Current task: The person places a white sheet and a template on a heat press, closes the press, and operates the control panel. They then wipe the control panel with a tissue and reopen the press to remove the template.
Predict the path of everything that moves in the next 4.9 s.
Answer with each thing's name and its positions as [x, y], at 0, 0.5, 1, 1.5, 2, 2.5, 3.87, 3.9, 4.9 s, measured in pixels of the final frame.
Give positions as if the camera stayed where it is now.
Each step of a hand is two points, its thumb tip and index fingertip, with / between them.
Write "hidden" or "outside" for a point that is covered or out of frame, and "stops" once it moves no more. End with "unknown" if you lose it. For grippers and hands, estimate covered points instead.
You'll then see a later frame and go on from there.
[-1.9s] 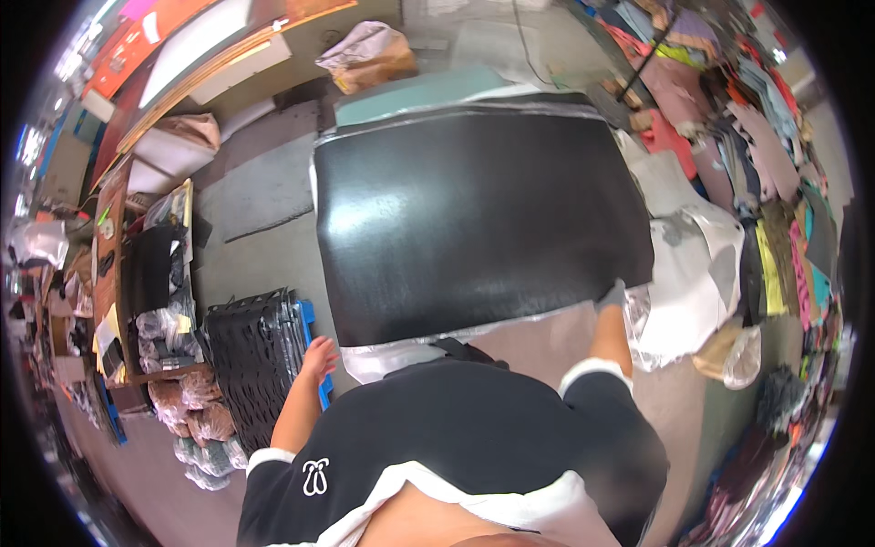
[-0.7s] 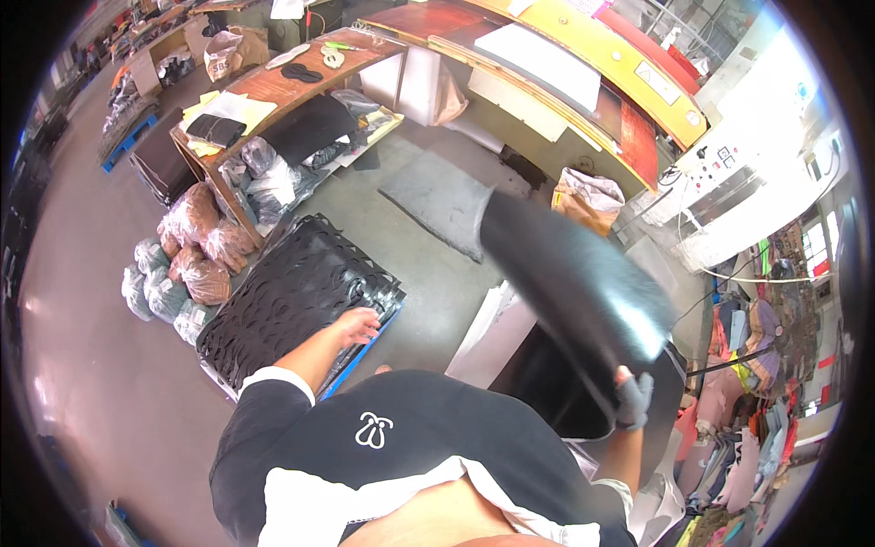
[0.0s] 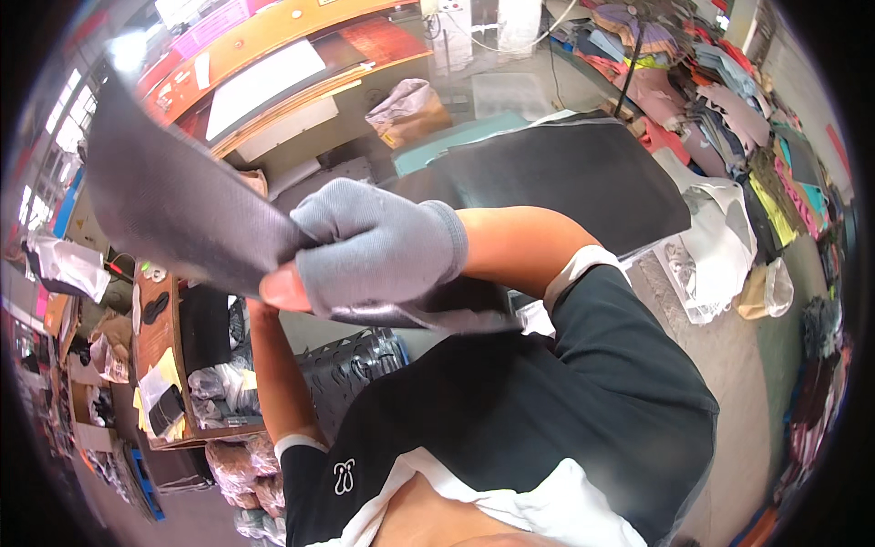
large glossy black sheet: [205, 219] [378, 137] [569, 215] [537, 183] stops
stack of black sole cutouts: [155, 308] [155, 308] [155, 308] [155, 308] [155, 308] [155, 308] [157, 312] [157, 312] [127, 277]
left hand: [256, 259]/[261, 243] [245, 253]/[238, 234] [401, 115]/[412, 102] [368, 83]/[378, 70] [206, 117]/[206, 109] [170, 185]/[169, 180] [172, 315]/[175, 325] [172, 315]/[173, 324] [134, 295]/[135, 289]
right hand: [274, 297]/[309, 315] [558, 62]/[551, 73] [682, 227]/[689, 247] [469, 212]/[486, 196] [411, 208]/[425, 195] [283, 184]/[287, 180] [221, 215]/[224, 216] [222, 218]/[225, 219] [138, 275]/[132, 273]

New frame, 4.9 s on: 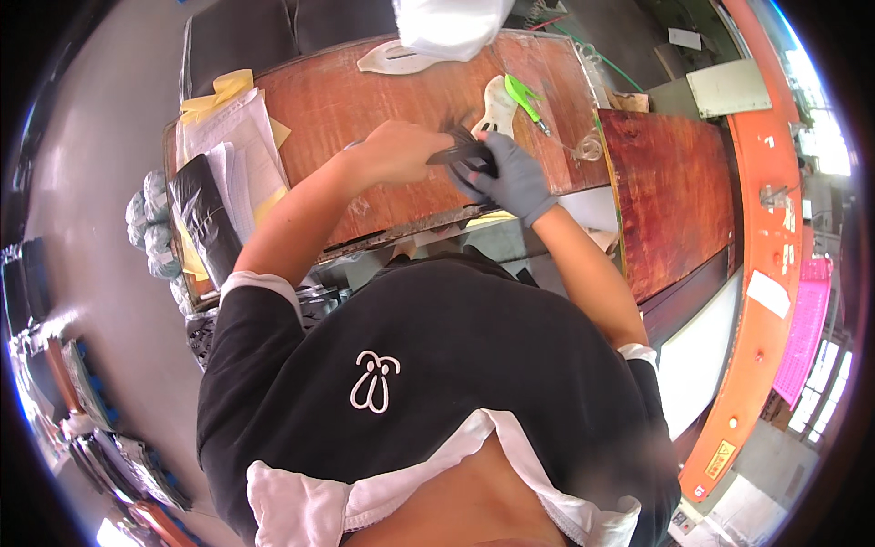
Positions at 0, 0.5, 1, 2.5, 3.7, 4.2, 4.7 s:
stack of black sole cutouts: [465, 150] [475, 175] [463, 152] [405, 135] stops
sole-shaped cutting template: [496, 109] [496, 109] [496, 109] [495, 125] [705, 353] [693, 401] [684, 384]
left hand: [416, 163]/[435, 157] [428, 121]/[436, 86] [456, 134]/[463, 126] [346, 170]/[349, 179] [553, 214]/[557, 209] [625, 338]/[636, 333] [605, 332]/[612, 331]
right hand: [471, 175]/[484, 135] [497, 171]/[490, 167] [484, 168]/[483, 152] [473, 137]/[509, 131] [698, 364]/[693, 332] [693, 396]/[693, 398] [678, 381]/[680, 386]

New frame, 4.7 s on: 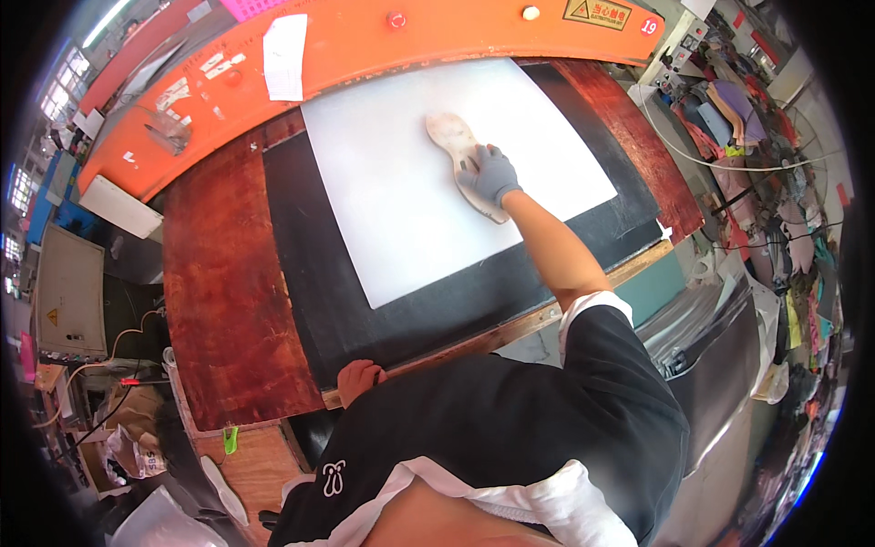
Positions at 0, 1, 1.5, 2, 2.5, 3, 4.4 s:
white cutting board: [444, 171] [467, 176] [465, 166] [450, 177] [451, 181] [465, 184] [465, 184]
black-topped wooden sliding press tray: [472, 294] [472, 294] [472, 294] [472, 294] [472, 294] [493, 276] [479, 226]
left hand: [380, 373]/[375, 369] [439, 227]/[417, 202] [440, 246]/[415, 219] [360, 170]/[330, 162] [356, 158]/[335, 146] [447, 278]/[436, 242] [437, 287]/[433, 288]
right hand: [462, 174]/[478, 151] [555, 256]/[558, 225] [567, 270]/[569, 251] [579, 274]/[580, 263] [579, 266]/[582, 258] [580, 271]/[582, 265] [579, 254]/[585, 253]

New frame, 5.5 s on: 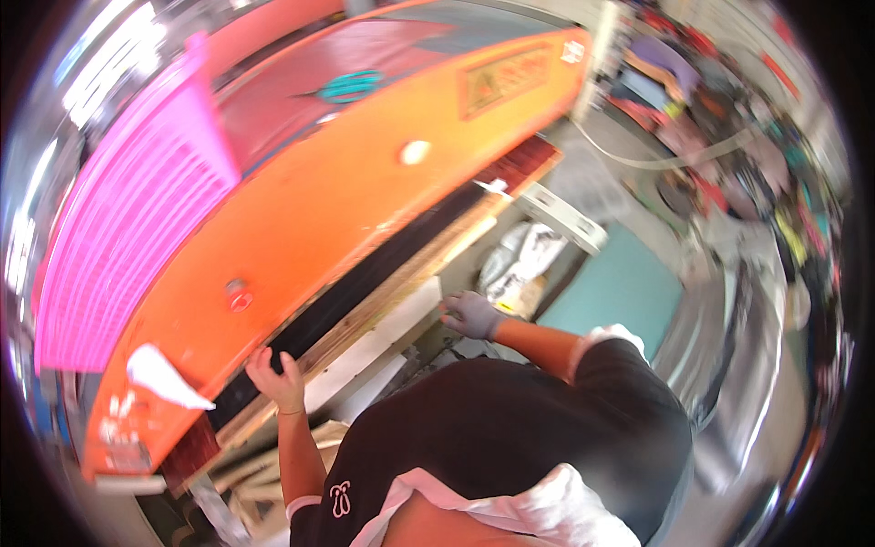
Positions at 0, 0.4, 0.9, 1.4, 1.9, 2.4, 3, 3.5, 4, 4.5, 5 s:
left hand: [281, 353]/[267, 348] [217, 298]/[241, 305] [338, 269]/[337, 272] [451, 221]/[452, 226] [495, 243]/[494, 240] [544, 237]/[543, 228] [546, 250]/[553, 241] stops
right hand: [443, 319]/[444, 310] [492, 322]/[494, 319] [562, 252]/[561, 245] [574, 233]/[581, 220] [618, 196]/[625, 188] [610, 108]/[613, 105] [592, 85]/[596, 79] [596, 96]/[600, 92] [584, 122]/[588, 124] [587, 106]/[586, 115] [588, 105]/[584, 112]

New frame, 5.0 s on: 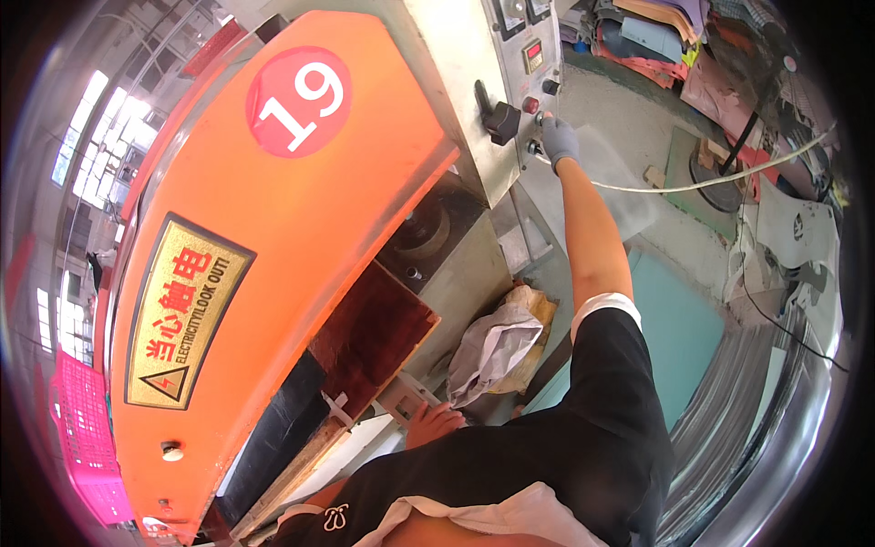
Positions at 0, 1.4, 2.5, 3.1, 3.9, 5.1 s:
black adjustment knob: [502, 122] [510, 84] [513, 73] [507, 80] [502, 71] [502, 71]
left hand: [456, 435]/[461, 419] [472, 444]/[465, 421] [468, 448]/[463, 426] [456, 441]/[459, 424] stops
right hand: [545, 113]/[544, 123] [510, 99]/[534, 78] [489, 84]/[519, 62] [504, 102]/[496, 64] [503, 128]/[496, 114] [482, 133]/[474, 121]

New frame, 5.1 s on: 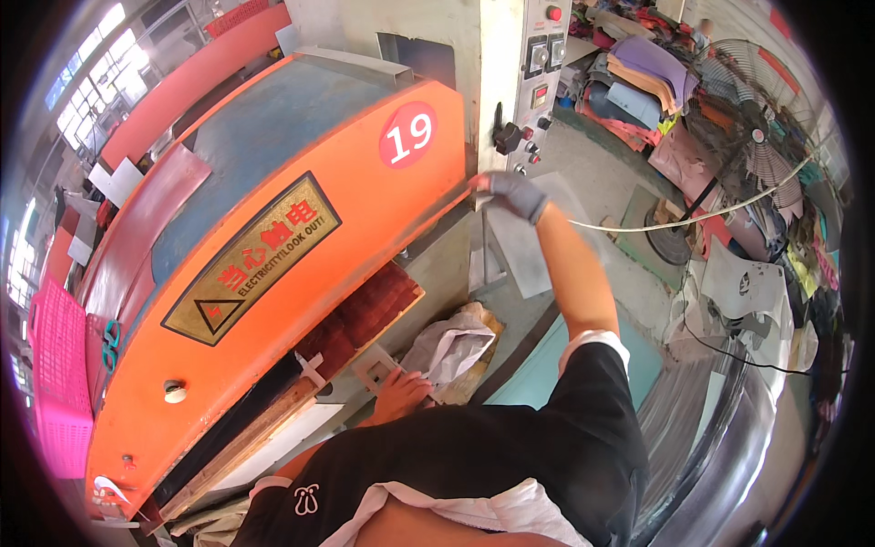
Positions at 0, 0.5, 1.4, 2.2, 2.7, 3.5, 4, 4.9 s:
left hand: [429, 405]/[428, 389] [428, 404]/[428, 389] [427, 404]/[428, 387] [431, 397]/[429, 377] [434, 395]/[431, 375] [406, 401]/[387, 380] [394, 422]/[374, 402] [402, 433]/[388, 412]

